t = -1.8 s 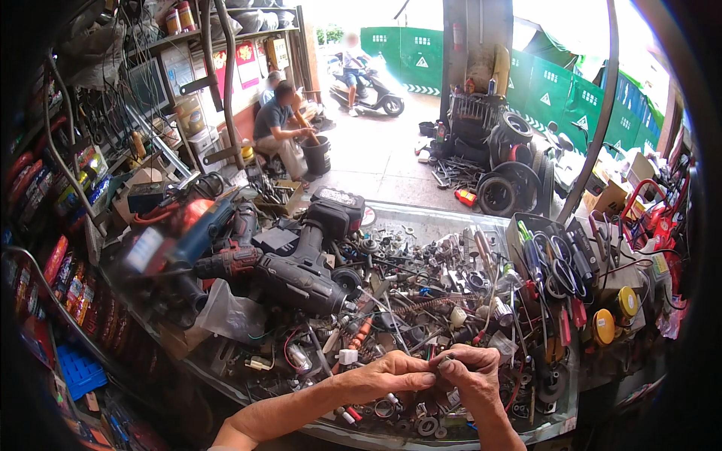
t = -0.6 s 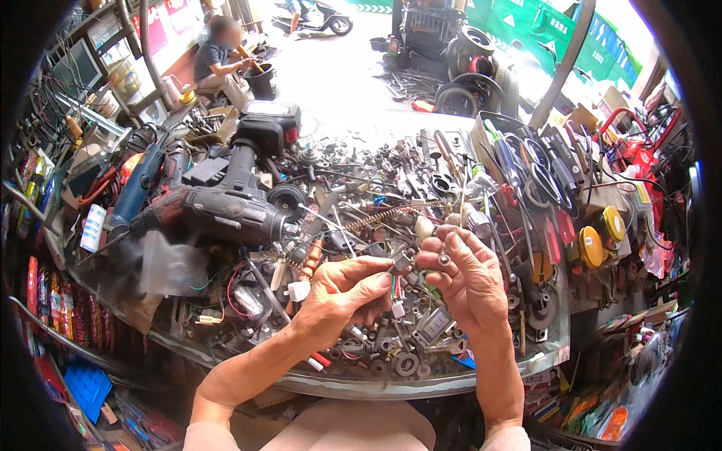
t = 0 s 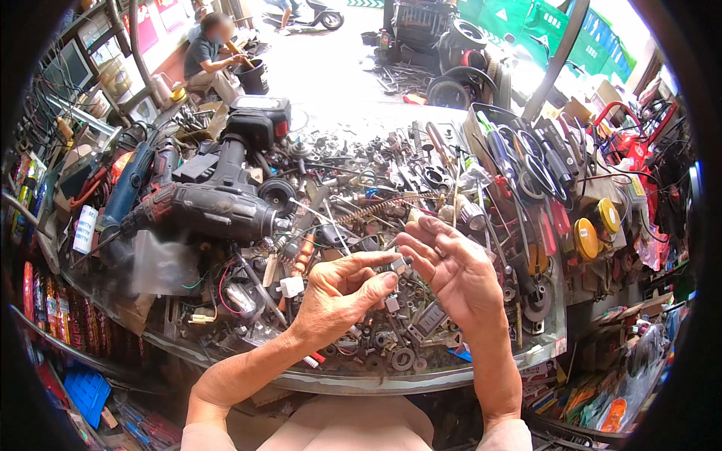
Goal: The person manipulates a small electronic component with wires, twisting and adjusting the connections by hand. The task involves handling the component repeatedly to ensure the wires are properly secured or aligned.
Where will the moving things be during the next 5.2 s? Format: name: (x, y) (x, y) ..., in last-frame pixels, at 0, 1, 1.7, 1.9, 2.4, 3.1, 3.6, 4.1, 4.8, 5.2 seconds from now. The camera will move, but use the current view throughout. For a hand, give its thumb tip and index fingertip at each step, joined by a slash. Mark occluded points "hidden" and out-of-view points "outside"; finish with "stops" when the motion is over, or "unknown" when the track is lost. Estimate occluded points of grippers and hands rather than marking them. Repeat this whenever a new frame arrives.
left hand: (392, 280)/(394, 257) (391, 280)/(393, 261) (390, 285)/(395, 274) (390, 285)/(394, 275) (391, 290)/(393, 273) (392, 287)/(395, 272) (391, 288)/(394, 273) (388, 286)/(389, 269) (390, 289)/(393, 274) (392, 291)/(394, 272)
right hand: (445, 235)/(427, 221) (419, 255)/(414, 245) (416, 256)/(414, 250) (413, 256)/(417, 256) (411, 259)/(426, 277) (422, 256)/(422, 247) (412, 259)/(409, 258) (405, 270)/(401, 255) (409, 263)/(411, 258) (416, 254)/(409, 254)

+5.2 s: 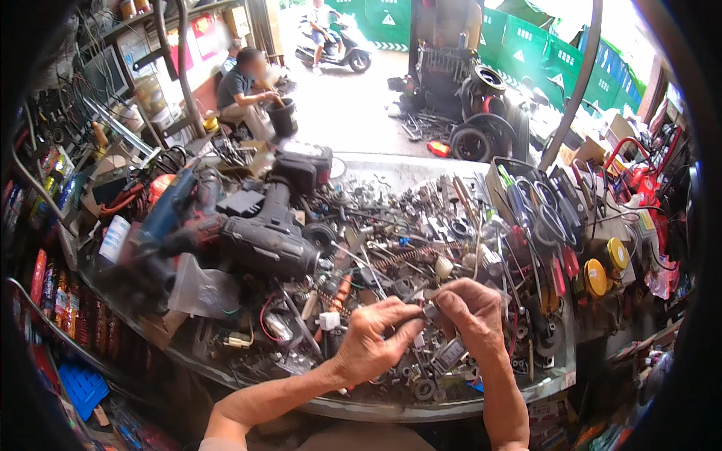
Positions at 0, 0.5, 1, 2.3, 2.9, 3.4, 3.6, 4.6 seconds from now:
dark bolt with silver hex nut: (430, 310) (427, 308) (438, 321) (416, 330) (426, 347) (420, 330) (417, 338) (421, 323)
small chrome socket: hidden (439, 294) (451, 303) (442, 312) (443, 325) (435, 308) (436, 313) (436, 301)
left hand: (420, 326)/(422, 310) (419, 322)/(427, 314) (423, 343)/(440, 341) (416, 355)/(418, 335) (413, 372)/(430, 360) (418, 359)/(422, 343) (416, 358)/(421, 342) (412, 351)/(419, 340)
right hand: (442, 295)/(436, 295) (436, 300)/(428, 288) (449, 319)/(433, 310) (427, 338)/(425, 315) (434, 348)/(418, 340) (425, 330)/(409, 317) (422, 335)/(412, 325) (452, 303)/(427, 291)

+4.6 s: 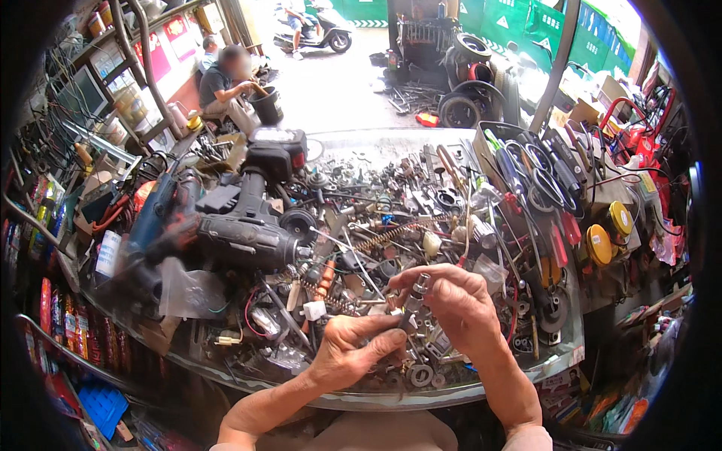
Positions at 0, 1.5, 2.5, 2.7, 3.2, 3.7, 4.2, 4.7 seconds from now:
dark bolt with silver hex nut: (408, 309) (404, 318) (401, 317) (403, 318) (397, 328) (393, 326) (413, 346) (541, 360)
small chrome socket: (421, 285) hidden hidden hidden (413, 316) hidden hidden hidden
left hand: (402, 338)/(410, 326) (398, 333)/(411, 322) (397, 329)/(411, 326) (392, 326)/(406, 327) (386, 334)/(408, 338) (377, 331)/(397, 338) (395, 349)/(411, 355) (528, 365)/(526, 372)
right hand: (439, 287)/(410, 274) (414, 306)/(407, 295) (409, 309)/(402, 296) (413, 307)/(401, 296) (414, 320)/(400, 311) (403, 319)/(389, 303) (436, 349)/(426, 327) (559, 360)/(571, 343)

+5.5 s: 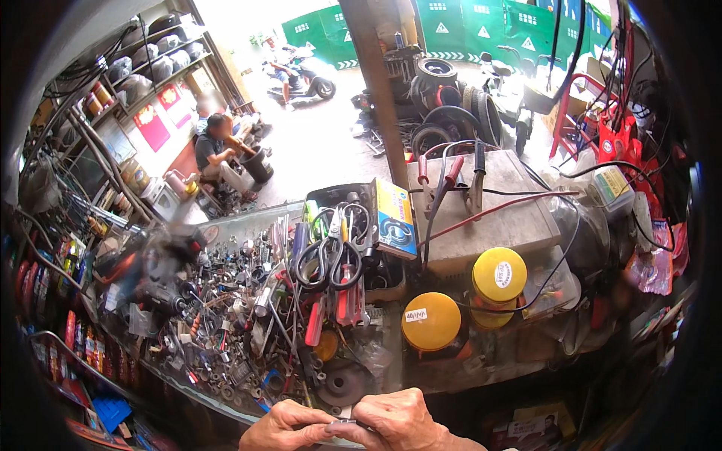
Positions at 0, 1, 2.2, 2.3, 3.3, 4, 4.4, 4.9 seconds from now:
dark bolt with silver hex nut: (341, 424) (341, 436) (295, 428) (296, 426) (565, 362) (534, 372) (370, 448) (213, 428)
left hand: (335, 429)/(345, 428) (338, 441)/(353, 440) (292, 425)/(303, 428) (295, 425)/(306, 427) (562, 365)/(559, 363) (533, 375)/(531, 368) outside/(375, 442) (212, 432)/(221, 427)
right hand: (343, 424)/(365, 419) (346, 437)/(353, 426) (294, 423)/(309, 422) (297, 423)/(310, 419) (571, 353)/(576, 347) (536, 364)/(541, 359) (371, 444)/(378, 439) (211, 428)/(212, 421)

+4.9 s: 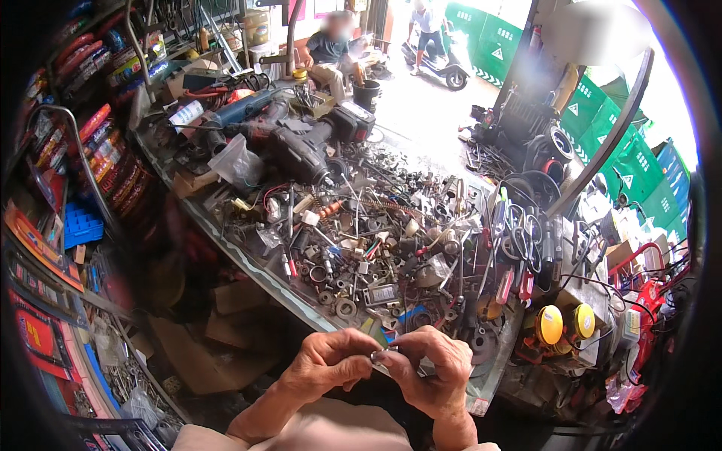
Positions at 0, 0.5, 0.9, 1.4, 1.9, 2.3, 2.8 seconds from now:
dark bolt with silver hex nut: (377, 357) (402, 319) (452, 227) (408, 185) (403, 172) (412, 176) (411, 174)
left hand: (369, 363)/(376, 357) (388, 320)/(393, 318) (435, 231)/(431, 230) (384, 192)/(388, 177) (377, 178)/(382, 159) (388, 185)/(391, 164) (382, 180)/(386, 164)
right hand: (381, 358)/(396, 350) (408, 314)/(421, 312) (469, 223)/(476, 230) (431, 172)/(448, 197) (423, 160)/(442, 188) (434, 161)/(451, 189) (434, 153)/(453, 175)

